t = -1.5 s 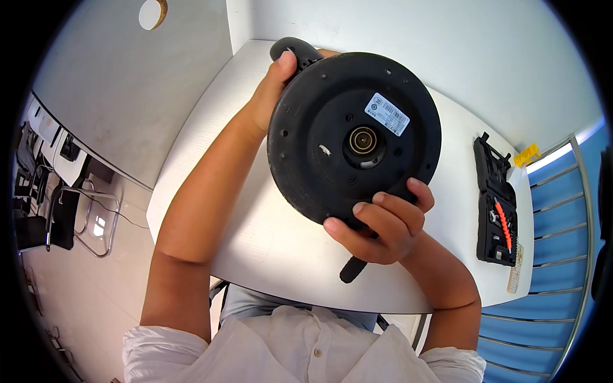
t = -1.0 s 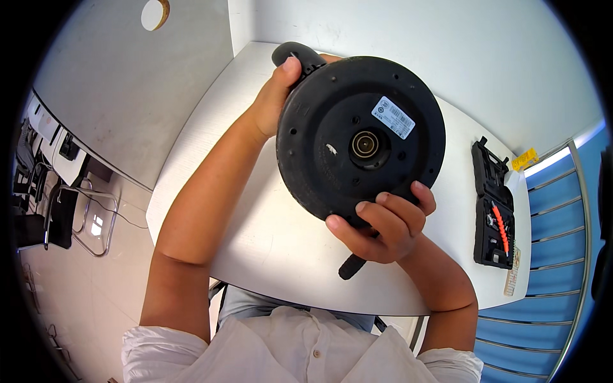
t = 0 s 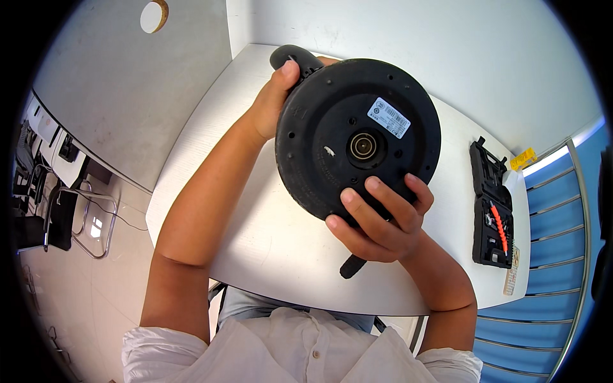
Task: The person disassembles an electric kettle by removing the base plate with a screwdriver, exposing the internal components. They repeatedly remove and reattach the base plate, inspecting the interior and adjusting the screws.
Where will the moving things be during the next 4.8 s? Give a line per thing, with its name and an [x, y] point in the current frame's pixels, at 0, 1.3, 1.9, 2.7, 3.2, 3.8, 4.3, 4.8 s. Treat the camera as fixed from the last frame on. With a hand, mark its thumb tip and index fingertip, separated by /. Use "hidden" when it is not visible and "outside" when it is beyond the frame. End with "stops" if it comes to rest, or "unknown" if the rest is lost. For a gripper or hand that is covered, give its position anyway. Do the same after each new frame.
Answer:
steel electric kettle with black handle: [361, 146] [355, 151] [357, 151] [353, 146] [351, 135] [348, 149] [350, 149] [358, 148]
round black kettle base plate: [358, 144] [352, 148] [354, 148] [351, 142] [349, 133] [347, 147] [349, 147] [355, 146]
left hand: [284, 54]/[347, 76] [288, 59]/[354, 77] [287, 60]/[351, 75] [253, 53]/[331, 73] [262, 47]/[326, 71] [268, 55]/[337, 77] [268, 55]/[340, 77] [275, 57]/[345, 71]

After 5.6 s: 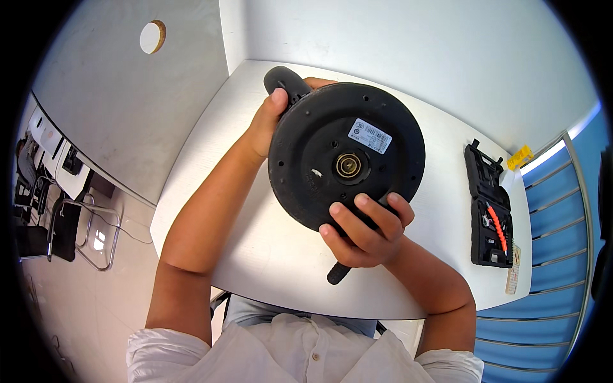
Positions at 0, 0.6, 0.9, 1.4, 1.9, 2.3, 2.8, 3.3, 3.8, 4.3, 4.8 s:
steel electric kettle with black handle: [348, 165] [346, 164] [343, 169] [342, 168] [350, 162] [345, 167] [358, 168] [374, 171] [366, 184] [371, 173] [349, 151]
round black kettle base plate: [347, 160] [345, 161] [343, 165] [342, 164] [348, 159] [346, 164] [381, 222] [400, 213] [410, 208] [412, 190] [403, 154]
black-handled screwdriver: [339, 272] [348, 272] [346, 275] [343, 275] [353, 270] [350, 274] [366, 296] [352, 284] [373, 296] [372, 285] [383, 261]
left hand: [278, 86]/[346, 91] [272, 87]/[339, 92] [274, 90]/[344, 91] [275, 90]/[347, 92] [281, 85]/[343, 91] [285, 94]/[344, 93] [341, 205]/[364, 138] [354, 172]/[373, 130] [340, 140]/[371, 123] [339, 110]/[368, 109] [328, 75]/[359, 92]
right hand: [327, 226]/[327, 232] [332, 226]/[330, 236] [330, 231]/[326, 239] [329, 232]/[326, 236] [336, 226]/[335, 233] [336, 228]/[333, 236] [359, 262]/[348, 258] [346, 257]/[347, 242] [362, 270]/[368, 252] [366, 252]/[367, 226] [374, 223]/[372, 190]

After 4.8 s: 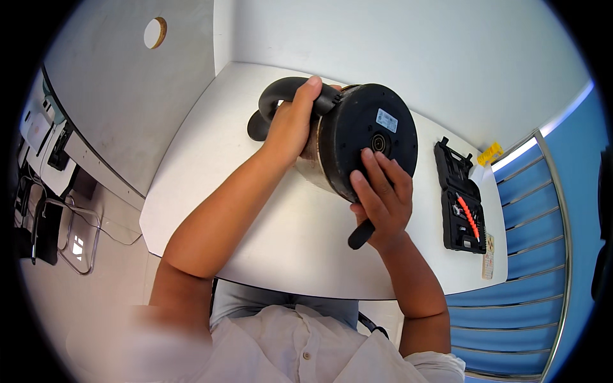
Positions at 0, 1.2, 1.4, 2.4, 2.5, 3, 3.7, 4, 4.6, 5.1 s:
steel electric kettle with black handle: [330, 142] [319, 138] [315, 136] [323, 144] [323, 143] [325, 144] [321, 141] [320, 142] [321, 139] [351, 137]
round black kettle base plate: [375, 144] [372, 131] [369, 127] [375, 128] [374, 128] [372, 132] [369, 132] [368, 131] [367, 131] [360, 138]
black-handled screwdriver: [362, 234] [364, 218] [379, 210] [390, 221] [387, 221] [372, 222] [357, 222] [358, 220] [357, 219] [337, 229]
left hand: [314, 78]/[339, 93] [297, 68]/[331, 91] [293, 62]/[326, 88] [298, 71]/[333, 103] [298, 71]/[333, 104] [301, 72]/[334, 104] [297, 70]/[329, 101] [297, 71]/[329, 100] [311, 74]/[329, 104] [322, 99]/[330, 112]
right hand: [352, 201]/[350, 173] [346, 194]/[349, 163] [356, 187]/[360, 148] [370, 193]/[371, 156] [369, 193]/[370, 156] [353, 195]/[355, 160] [344, 193]/[350, 155] [344, 191]/[348, 155] [341, 190]/[346, 155] [325, 199]/[328, 165]

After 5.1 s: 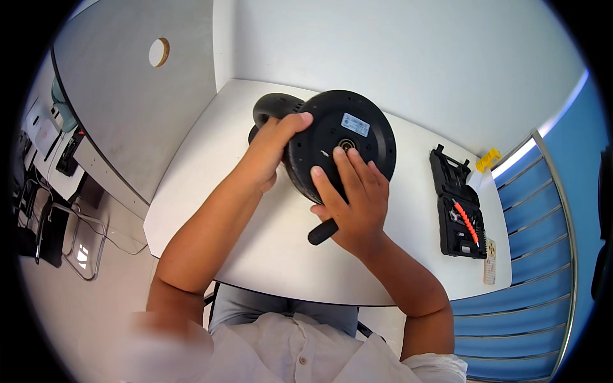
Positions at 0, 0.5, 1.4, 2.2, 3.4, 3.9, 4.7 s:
steel electric kettle with black handle: [335, 146] [324, 159] [318, 178] [327, 166] [321, 154] [323, 156] [328, 157]
round black kettle base plate: [343, 146] [324, 160] [319, 175] [326, 164] [319, 154] [320, 155] [326, 156]
black-handled screwdriver: [324, 232] [409, 176] [408, 207] [408, 186] [405, 186] [404, 190] [411, 187]
left hand: [306, 111]/[318, 124] [279, 116]/[299, 129] [279, 143]/[298, 127] [289, 122]/[295, 122] [266, 157]/[258, 121] [269, 165]/[263, 118] [282, 172]/[272, 122]
right hand: [311, 203]/[314, 172] [383, 157]/[384, 128] [383, 180]/[377, 144] [394, 163]/[378, 134] [393, 171]/[381, 132] [395, 177]/[385, 137] [398, 170]/[386, 135]

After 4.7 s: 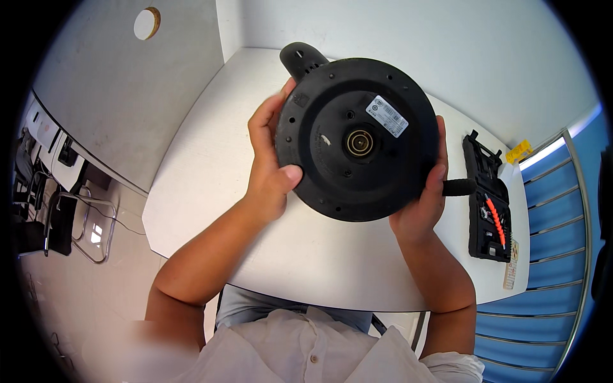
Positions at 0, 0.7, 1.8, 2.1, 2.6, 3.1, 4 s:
steel electric kettle with black handle: [359, 143] [354, 149] [348, 147] [338, 150] [339, 141] [339, 139] [354, 146]
round black kettle base plate: [356, 141] [350, 146] [348, 145] [340, 148] [340, 140] [341, 137] [352, 143]
black-handled screwdriver: [458, 188] [452, 195] [430, 192] [419, 194] [418, 188] [424, 180] [440, 169]
left hand: [297, 163]/[285, 93] [295, 163]/[283, 88] [254, 98]/[305, 82] [264, 58]/[331, 70] [276, 47]/[320, 70] [268, 49]/[321, 69] [291, 44]/[335, 72]
right hand: [447, 165]/[430, 117] [433, 169]/[425, 121] [393, 175]/[422, 119] [385, 180]/[413, 115] [382, 173]/[412, 110] [385, 168]/[414, 106] [396, 157]/[414, 100]

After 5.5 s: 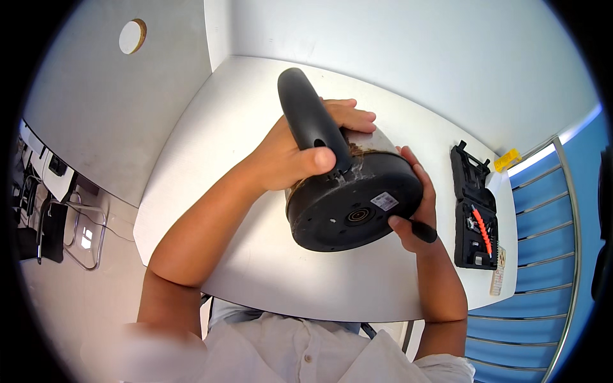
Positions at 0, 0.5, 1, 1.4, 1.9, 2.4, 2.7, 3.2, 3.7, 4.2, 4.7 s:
steel electric kettle with black handle: [350, 163] [347, 163] [344, 162] [344, 162] [335, 145] [320, 142] [316, 143] [314, 138] [315, 142] [319, 136] [313, 145]
round black kettle base plate: [356, 207] [353, 208] [351, 208] [351, 207] [354, 166] [319, 140] [314, 141] [311, 137] [313, 139] [315, 135] [321, 140]
black-handled screwdriver: [422, 231] [426, 218] [427, 217] [426, 217] [422, 143] [408, 160] [393, 171] [412, 183] stops
left hand: [326, 156]/[364, 128] [335, 144]/[367, 126] [329, 144]/[365, 126] [328, 141]/[365, 125] [318, 118]/[339, 85] [265, 65]/[308, 74] [258, 65]/[301, 75] [250, 60]/[294, 74] [241, 60]/[294, 79] [226, 56]/[294, 79] [229, 57]/[294, 80]
right hand: [390, 216]/[411, 160] [394, 204]/[406, 152] [389, 200]/[399, 151] [388, 199]/[395, 149] [384, 143]/[380, 90] [404, 162]/[410, 143] [399, 180]/[397, 169] [307, 230]/[385, 127] [304, 224]/[371, 146] [311, 230]/[380, 127] [313, 235]/[379, 132]

